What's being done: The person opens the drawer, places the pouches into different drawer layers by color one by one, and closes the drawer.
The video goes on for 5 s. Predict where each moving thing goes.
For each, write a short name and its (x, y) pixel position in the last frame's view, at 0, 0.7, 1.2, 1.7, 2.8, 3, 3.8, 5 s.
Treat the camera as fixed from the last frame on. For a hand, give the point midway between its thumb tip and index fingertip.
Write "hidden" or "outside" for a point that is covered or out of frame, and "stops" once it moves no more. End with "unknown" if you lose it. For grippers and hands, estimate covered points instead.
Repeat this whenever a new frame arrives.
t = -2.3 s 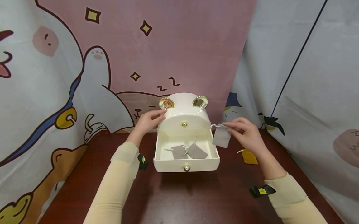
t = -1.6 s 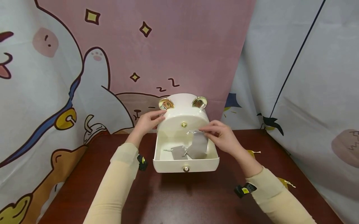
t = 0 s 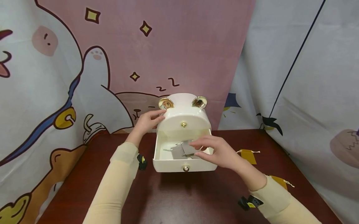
white rectangular drawer with gold knob: (186, 164) (186, 164) (185, 164) (185, 161) (183, 140) (183, 138) stops
right hand: (197, 151) (193, 171) (189, 171) (190, 167) (188, 142) (187, 140) (187, 138) (189, 150)

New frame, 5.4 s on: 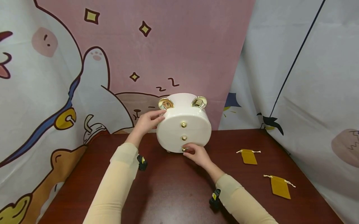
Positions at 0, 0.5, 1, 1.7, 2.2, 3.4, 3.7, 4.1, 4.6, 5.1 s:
white curved drawer with gold knob: (183, 148) (183, 148) (183, 148) (183, 153) (184, 160) (185, 172) stops
right hand: (187, 151) (186, 151) (186, 150) (187, 156) (188, 164) (190, 177) (194, 178) (207, 177) (240, 171) (267, 169)

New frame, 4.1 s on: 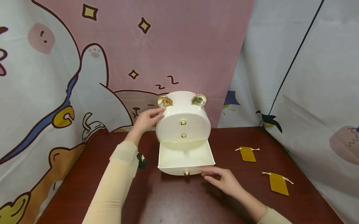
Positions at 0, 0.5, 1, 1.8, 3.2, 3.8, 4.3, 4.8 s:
mustard yellow drawstring pouch: (278, 184) (278, 184) (278, 184) (278, 184) (253, 168) (225, 155) (204, 153) (188, 152)
right hand: (207, 175) (239, 168) (266, 167) (278, 173) (258, 159) (230, 145) (207, 144) (191, 143)

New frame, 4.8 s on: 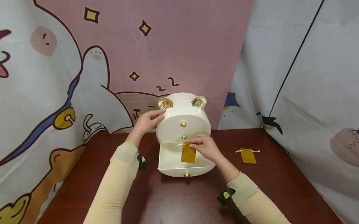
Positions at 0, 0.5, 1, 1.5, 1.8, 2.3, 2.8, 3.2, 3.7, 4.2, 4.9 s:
mustard yellow drawstring pouch: (248, 156) (248, 156) (248, 156) (248, 156) (248, 156) (248, 156) (248, 156) (248, 156) (247, 157) (247, 157) (239, 158)
right hand: (191, 144) (185, 143) (193, 146) (213, 147) (225, 147) (239, 146) (246, 147) (247, 148) (249, 151) (250, 152) (243, 149)

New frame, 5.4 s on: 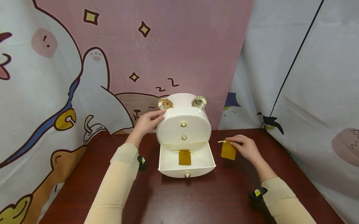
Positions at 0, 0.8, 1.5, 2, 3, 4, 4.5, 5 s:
white curved drawer with gold knob: (187, 172) (187, 172) (187, 172) (187, 172) (187, 172) (185, 165) (183, 154) (183, 149)
mustard yellow drawstring pouch: (229, 151) (209, 152) (198, 155) (190, 157) (190, 157) (190, 157) (190, 157) hidden
right hand: (233, 141) (211, 142) (200, 145) (200, 147) (194, 179) (190, 170) (190, 157) (189, 151)

